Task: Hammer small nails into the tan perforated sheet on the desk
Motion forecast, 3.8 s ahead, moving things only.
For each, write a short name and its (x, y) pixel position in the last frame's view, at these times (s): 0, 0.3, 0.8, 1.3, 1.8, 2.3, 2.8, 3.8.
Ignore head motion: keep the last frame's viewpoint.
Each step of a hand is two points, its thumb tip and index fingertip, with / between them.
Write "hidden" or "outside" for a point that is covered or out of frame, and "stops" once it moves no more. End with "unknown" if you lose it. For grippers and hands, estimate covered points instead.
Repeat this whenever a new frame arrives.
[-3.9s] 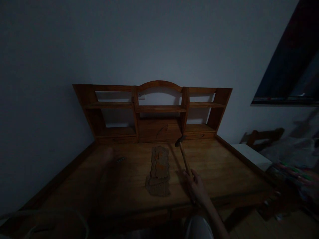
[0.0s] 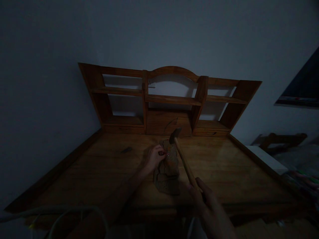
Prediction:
wooden-handled hammer: (186, 167) (182, 172) (203, 166) (203, 165) (204, 166) (203, 166) stops
small metal nail: hidden hidden hidden hidden hidden hidden (128, 141) (166, 152)
left hand: (167, 154)/(166, 155) (167, 154)/(166, 155) (163, 152)/(171, 148) (162, 153)/(169, 148) (161, 148)/(163, 139) unknown
right hand: (191, 185)/(193, 180) (185, 200)/(184, 191) (204, 176)/(200, 178) (204, 177)/(200, 178) (205, 176)/(202, 179) (203, 176)/(199, 178) (204, 177)/(199, 174) (200, 174)/(196, 175)

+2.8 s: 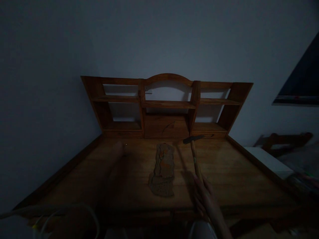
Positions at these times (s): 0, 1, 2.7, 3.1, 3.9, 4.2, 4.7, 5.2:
wooden-handled hammer: (197, 168) (194, 168) hidden (187, 166) (176, 180) (177, 179) (179, 177) (183, 178)
small metal nail: (126, 145) (162, 155) (162, 157) stops
left hand: (130, 142)/(129, 143) (162, 155)/(162, 155) (161, 158)/(164, 159) (162, 158)/(163, 161) (162, 161)/(162, 164) (163, 160)/(162, 164) (162, 160)/(161, 166) (161, 158)/(162, 158)

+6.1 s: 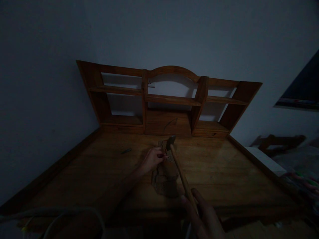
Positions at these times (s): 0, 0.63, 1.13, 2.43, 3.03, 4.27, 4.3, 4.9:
wooden-handled hammer: (182, 178) (185, 176) (184, 174) (185, 170) (183, 171) (195, 171) (195, 170) (202, 166)
right hand: (186, 215)/(184, 199) (186, 218)/(185, 198) (189, 212)/(183, 198) (187, 183)/(191, 178) (185, 186)/(189, 180) (201, 189)/(202, 185) unknown

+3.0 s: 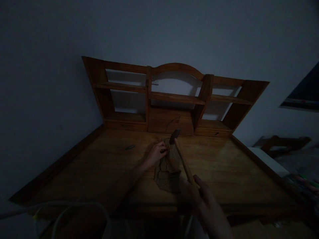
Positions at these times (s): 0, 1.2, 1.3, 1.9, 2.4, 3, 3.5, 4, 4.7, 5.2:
wooden-handled hammer: (186, 169) (198, 169) (199, 169) (205, 164) (202, 165) (210, 165) (208, 165) (205, 165) (189, 179) (196, 174)
right hand: (189, 183)/(192, 178) (204, 187)/(204, 183) unknown

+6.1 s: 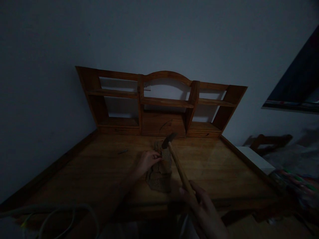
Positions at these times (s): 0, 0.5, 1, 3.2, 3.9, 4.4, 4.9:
wooden-handled hammer: (180, 171) (198, 159) (197, 158) (199, 160) (199, 161) stops
left hand: (162, 158)/(161, 158) (158, 157)/(164, 155) (157, 156)/(163, 151) (136, 145)/(132, 146) (162, 158)/(162, 159) (162, 159)/(163, 160) (162, 160)/(164, 161)
right hand: (185, 188)/(188, 183) (196, 165)/(195, 165) (196, 166)/(193, 166) (197, 167)/(195, 166) (196, 165)/(194, 166) stops

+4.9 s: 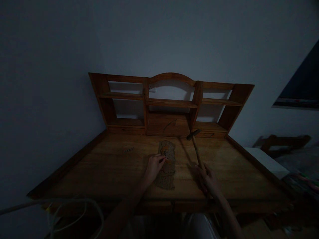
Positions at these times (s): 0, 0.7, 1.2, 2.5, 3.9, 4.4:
wooden-handled hammer: (199, 160) (185, 167) (184, 169) (200, 163) stops
left hand: (166, 159)/(168, 160) (165, 158)/(167, 161) (166, 159)/(166, 161) (157, 146)/(158, 146) (165, 150)/(166, 150) (166, 148)/(166, 148)
right hand: (197, 165)/(196, 165) (190, 188)/(192, 180) (189, 196)/(192, 184) (199, 171)/(198, 173) (201, 170)/(201, 175) (200, 170)/(199, 174)

